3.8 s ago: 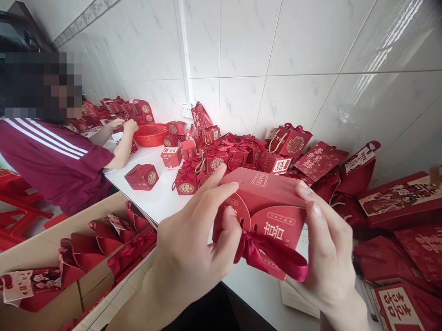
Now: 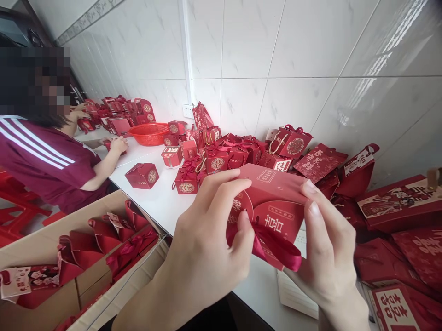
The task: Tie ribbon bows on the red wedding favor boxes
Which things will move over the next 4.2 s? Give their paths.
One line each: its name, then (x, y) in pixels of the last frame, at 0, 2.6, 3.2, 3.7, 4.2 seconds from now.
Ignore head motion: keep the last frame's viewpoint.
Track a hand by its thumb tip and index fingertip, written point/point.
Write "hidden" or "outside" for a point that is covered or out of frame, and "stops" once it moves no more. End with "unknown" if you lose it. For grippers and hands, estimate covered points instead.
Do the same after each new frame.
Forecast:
left hand: (239, 210)/(254, 186) (293, 278)/(302, 299) (234, 207)/(247, 182) (234, 210)/(248, 181) (226, 206)/(247, 186)
right hand: (289, 224)/(314, 205) (269, 230)/(329, 183) (272, 226)/(313, 203) (285, 223)/(312, 206) (294, 223)/(316, 206)

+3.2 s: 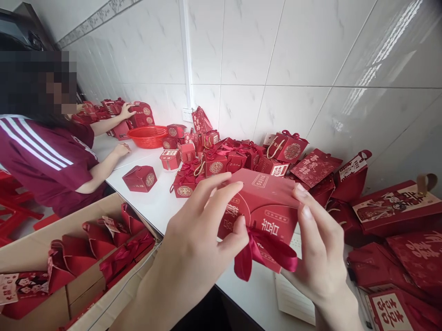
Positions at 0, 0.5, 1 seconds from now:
right hand: (270, 230)/(307, 208) (282, 227)/(307, 210) (290, 227)/(310, 210)

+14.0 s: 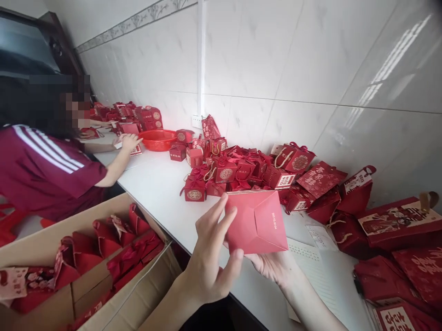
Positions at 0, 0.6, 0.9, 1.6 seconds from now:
red favor box with ribbon bow: (256, 222) (168, 227) (114, 257) (115, 259)
left hand: (233, 246)/(230, 208) (124, 291)/(111, 264) (100, 290)/(65, 269) outside
right hand: (257, 218)/(242, 220) (169, 225)/(177, 214) (137, 236)/(126, 247) (122, 238)/(112, 246)

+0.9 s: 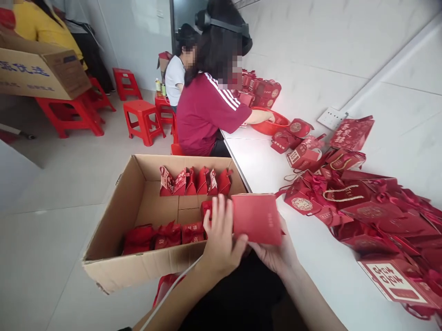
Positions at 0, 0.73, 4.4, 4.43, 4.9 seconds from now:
red favor box with ribbon bow: (256, 219) (261, 223) (288, 242) stops
left hand: (243, 236)/(236, 207) (175, 222)/(177, 214) (266, 233)/(272, 197) (266, 234)/(273, 198) (257, 217)/(268, 198)

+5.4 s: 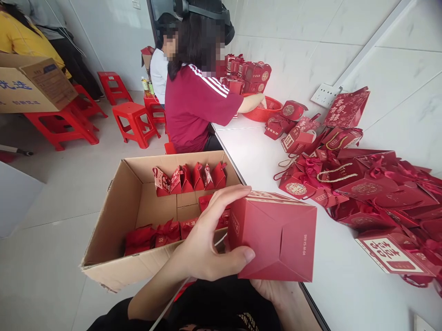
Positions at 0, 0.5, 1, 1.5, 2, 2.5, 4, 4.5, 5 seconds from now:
red favor box with ribbon bow: (273, 236) (264, 229) (256, 221) (254, 225) (213, 197) (189, 187) hidden hidden hidden
left hand: (254, 253)/(249, 190) (198, 209)/(227, 197) (252, 238)/(260, 242) (243, 259)/(254, 256) (203, 190)/(206, 186) (181, 189)/(187, 198) unknown

